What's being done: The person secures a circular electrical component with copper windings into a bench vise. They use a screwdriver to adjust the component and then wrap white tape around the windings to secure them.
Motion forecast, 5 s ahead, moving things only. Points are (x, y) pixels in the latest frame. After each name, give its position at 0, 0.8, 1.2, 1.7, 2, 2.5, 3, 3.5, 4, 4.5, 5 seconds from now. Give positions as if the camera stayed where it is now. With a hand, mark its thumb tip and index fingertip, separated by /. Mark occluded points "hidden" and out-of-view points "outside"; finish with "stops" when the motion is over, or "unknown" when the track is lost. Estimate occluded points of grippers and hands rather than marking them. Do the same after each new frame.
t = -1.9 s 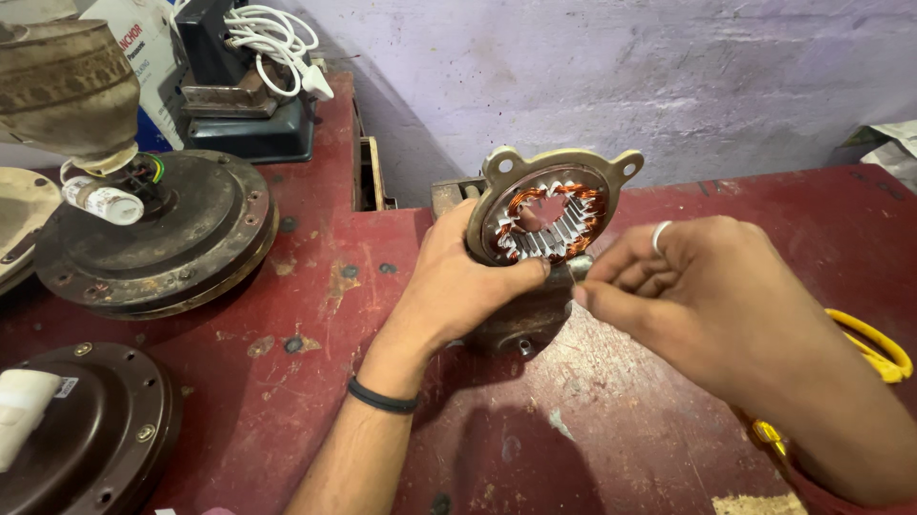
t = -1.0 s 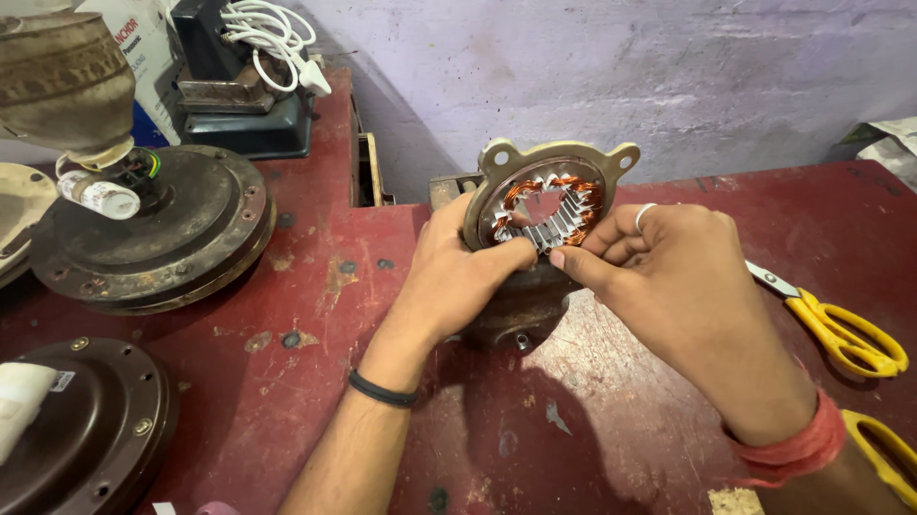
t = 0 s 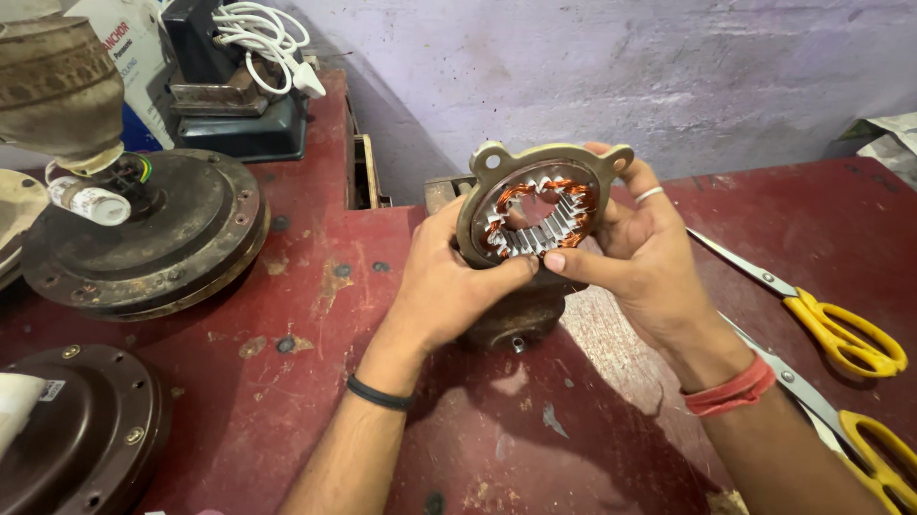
thin copper wire strand: hidden hidden hidden hidden hidden hidden hidden (567, 287) (570, 292) (565, 297) (561, 259)
left hand: (528, 265)/(519, 216) (533, 261)/(520, 211) (532, 260)/(523, 205) (538, 260)/(531, 208) (540, 261)/(524, 205) (539, 258)/(519, 210) (530, 272)/(529, 197) (550, 259)/(531, 199) (548, 260)/(530, 204) (558, 262)/(533, 205) (538, 249)/(529, 211)
right hand: (550, 261)/(583, 152) (544, 262)/(547, 183) (547, 260)/(539, 193) (552, 258)/(546, 200) (549, 256)/(549, 189) (549, 256)/(551, 183) (547, 279)/(548, 171) (603, 319)/(616, 306) (620, 379)/(613, 384) (606, 409)/(600, 408) (581, 230)/(575, 224)

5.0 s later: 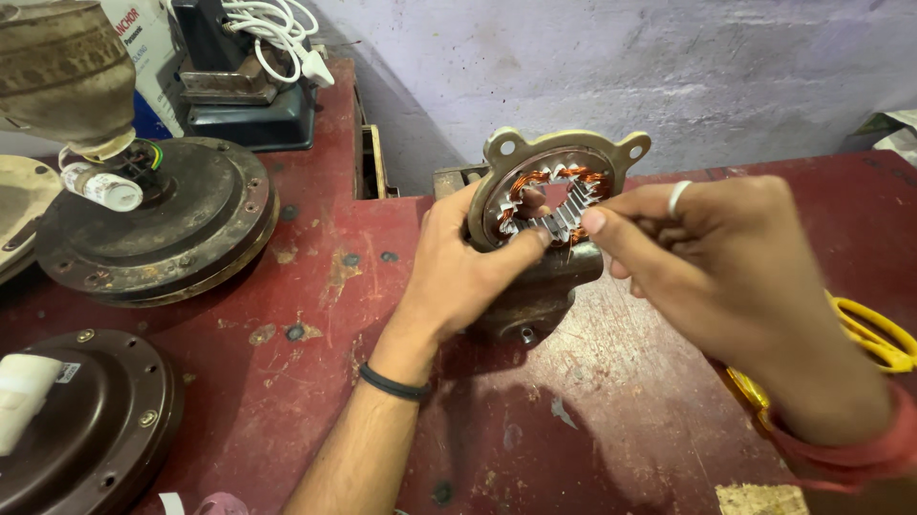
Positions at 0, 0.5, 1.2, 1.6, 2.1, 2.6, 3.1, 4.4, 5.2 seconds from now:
thin copper wire strand: (572, 249) (556, 217) (577, 250) hidden hidden hidden hidden hidden (575, 256)
left hand: (549, 239)/(539, 201) (561, 256)/(539, 199) (541, 231)/(536, 201) (538, 239)/(535, 187) (516, 245)/(535, 193) (514, 246)/(531, 202) (515, 247)/(533, 208) (487, 241)/(530, 196) (526, 254)/(532, 209)
right hand: (593, 220)/(587, 214) (575, 211)/(559, 222) (578, 221)/(585, 215) (562, 236)/(546, 189) (556, 245)/(545, 198) (553, 253)/(540, 193) (541, 251)/(543, 195) (549, 271)/(547, 238) (572, 276)/(579, 257)

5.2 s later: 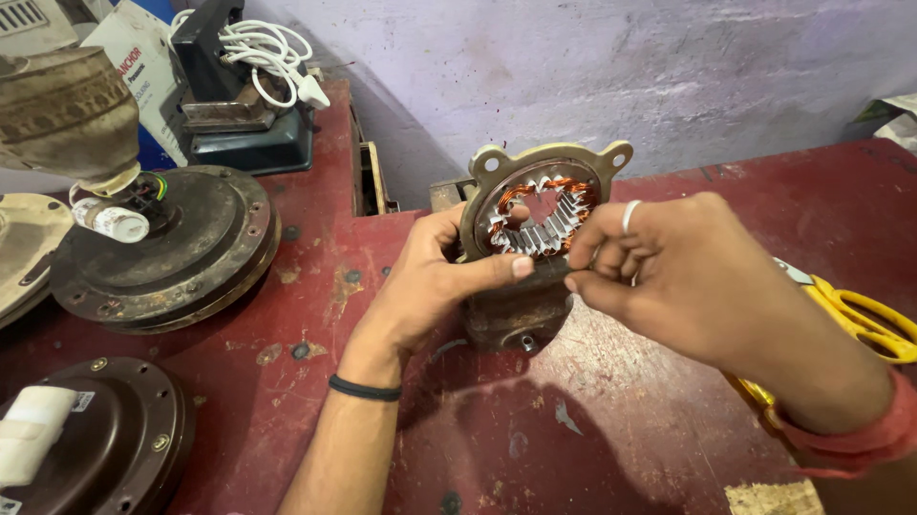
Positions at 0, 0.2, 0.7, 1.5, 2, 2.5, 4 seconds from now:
thin copper wire strand: (569, 265) (568, 262) (573, 275) (581, 287) (580, 290) (580, 292) hidden
left hand: (520, 266)/(524, 221) (541, 261)/(524, 225) (540, 260)/(526, 223) (539, 259)/(528, 224) (546, 267)/(528, 221) (540, 263)/(533, 221) (531, 257)/(533, 207)
right hand: (567, 285)/(574, 266) (583, 291)/(595, 264) (608, 325)/(606, 313) (636, 336)/(641, 348) (635, 354)/(635, 363) (643, 376)/(639, 373) (560, 253)/(560, 176)

